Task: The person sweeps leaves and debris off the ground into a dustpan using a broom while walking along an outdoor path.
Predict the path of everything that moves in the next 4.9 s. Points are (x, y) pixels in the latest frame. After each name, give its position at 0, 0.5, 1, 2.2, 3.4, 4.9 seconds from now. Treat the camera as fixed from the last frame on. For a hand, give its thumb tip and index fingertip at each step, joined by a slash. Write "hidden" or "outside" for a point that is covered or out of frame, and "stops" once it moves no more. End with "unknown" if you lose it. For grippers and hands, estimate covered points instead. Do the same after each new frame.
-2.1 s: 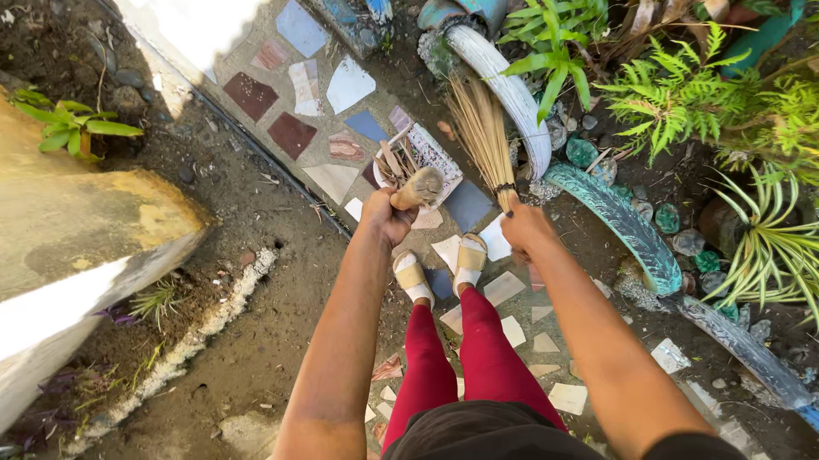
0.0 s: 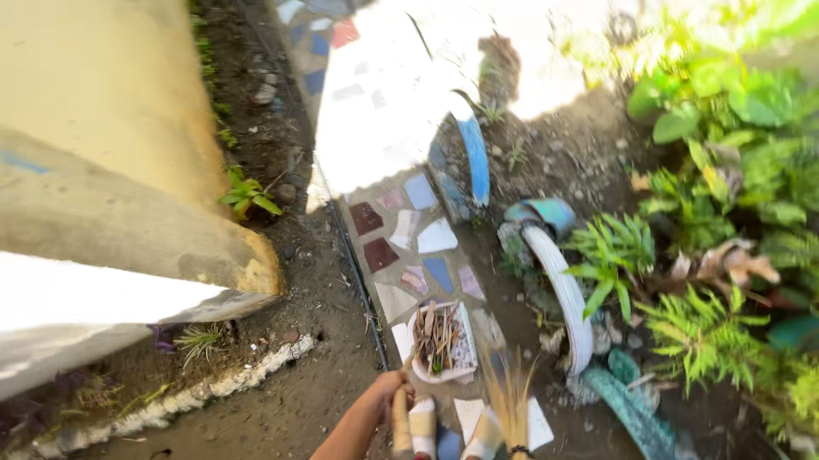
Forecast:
white dustpan with long wooden handle: (440, 342) (417, 365) (460, 373) outside outside outside
short stick broom: hidden (517, 443) outside outside outside outside
left hand: (410, 373)/(411, 381) (392, 397)/(391, 406) (368, 404)/(361, 405) outside outside outside

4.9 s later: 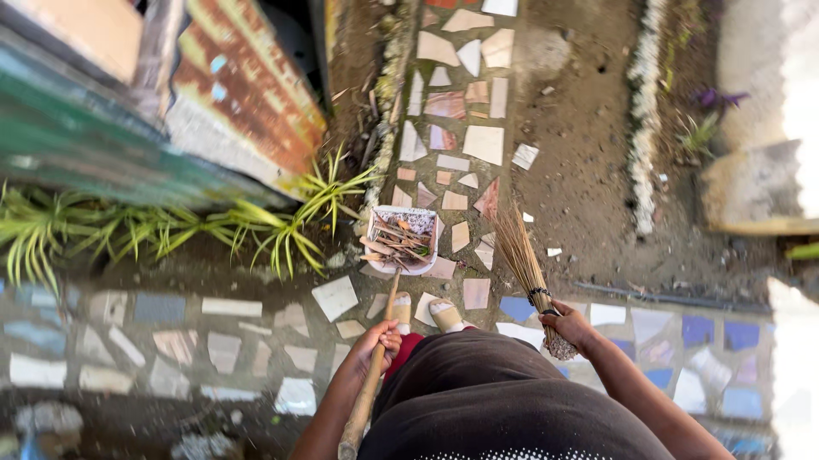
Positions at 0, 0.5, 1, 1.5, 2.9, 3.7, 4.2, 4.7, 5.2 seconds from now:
white dustpan with long wooden handle: (401, 241) (470, 240) (611, 303) (783, 371) outside outside outside outside outside
short stick broom: (526, 268) (555, 302) (644, 400) (782, 456) outside outside outside outside outside
left hand: (394, 321)/(386, 331) (412, 300)/(403, 305) (527, 318)/(519, 325) (684, 351)/(680, 355) outside outside outside outside outside
right hand: (538, 317)/(547, 301) (538, 376)/(550, 363) (609, 443)/(617, 437) outside outside outside outside outside outside

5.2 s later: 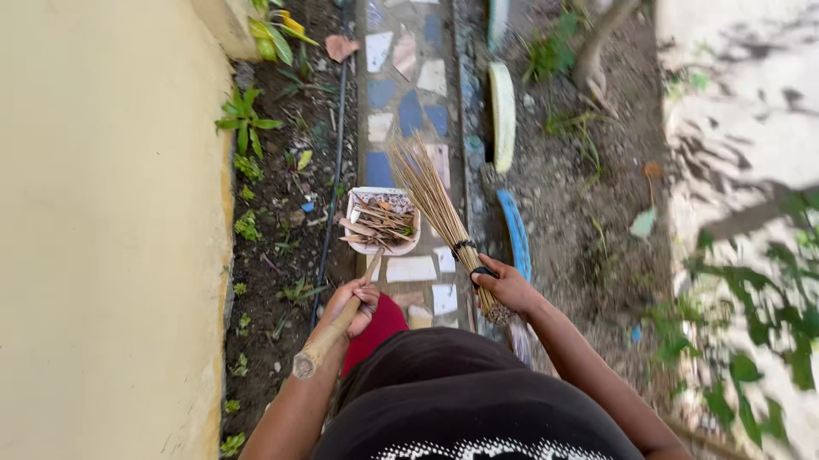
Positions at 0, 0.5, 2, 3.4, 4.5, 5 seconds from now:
white dustpan with long wooden handle: (381, 222) (351, 98) outside outside outside outside
short stick broom: (442, 217) (422, 86) outside outside outside outside
large pinkish-brown dry leaf: (340, 47) (340, 47) (338, 45) outside outside (570, 20)
left hand: (363, 280)/(364, 286) (350, 132)/(349, 135) (321, 1)/(325, 4) outside outside outside
right hand: (474, 278)/(480, 256) (454, 124)/(462, 121) (384, 9)/(388, 12) outside outside outside

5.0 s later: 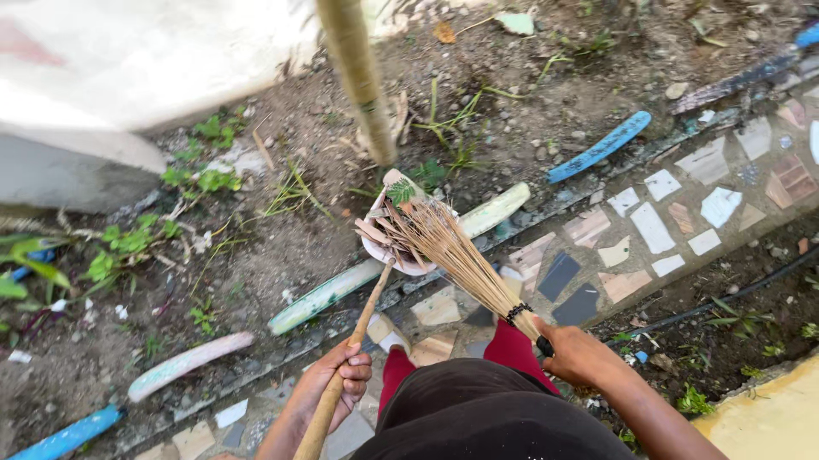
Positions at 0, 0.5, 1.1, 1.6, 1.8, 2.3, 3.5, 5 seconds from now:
white dustpan with long wooden handle: (403, 233) (564, 128) (580, 82) (610, 47) (610, 44) (591, 44) (563, 51) (565, 57)
short stick broom: (466, 264) (594, 176) (662, 126) (662, 72) (639, 87) (618, 98) outside (513, 39)
large pinkish-brown dry leaf: (399, 183) (564, 83) (591, 52) (613, 19) (615, 12) (590, 13) (571, 54) (572, 56)
small orange-brown dry leaf: (444, 32) (444, 32) (444, 32) (444, 32) (444, 32) (444, 32) hidden (505, 25)
left hand: (354, 342)/(354, 344) (510, 227)/(512, 233) (553, 110)/(554, 113) (595, 64)/(601, 65) (595, 60)/(600, 59) (574, 75)/(580, 77) (568, 102)/(577, 98) (569, 105)/(573, 101)
right hand: (549, 363)/(538, 313) (667, 265)/(654, 237) (755, 193)/(737, 167) (665, 124)/(661, 120) (707, 145)/(687, 131) (679, 144)/(664, 130) outside (606, 69)/(589, 64)

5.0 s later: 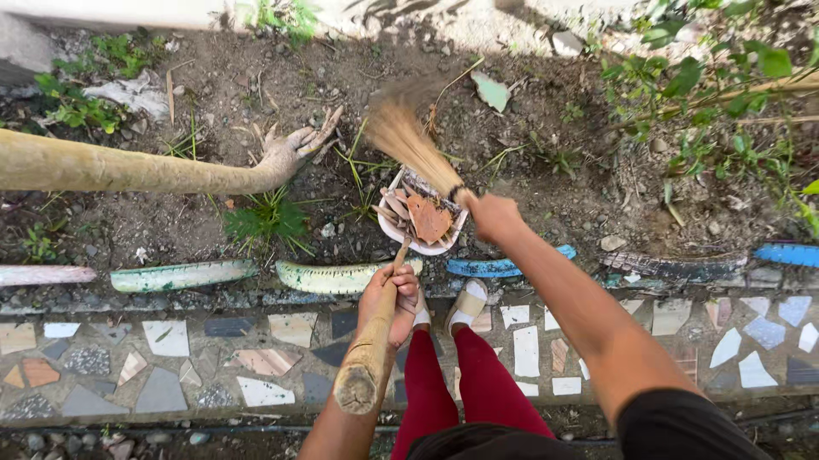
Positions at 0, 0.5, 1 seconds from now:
short stick broom: (416, 147) (486, 126) (467, 124)
left hand: (394, 271)/(400, 268) (394, 263)/(404, 270) (376, 272)/(383, 277)
right hand: (490, 231)/(481, 214) (532, 183)/(528, 175) (550, 188)/(531, 175)

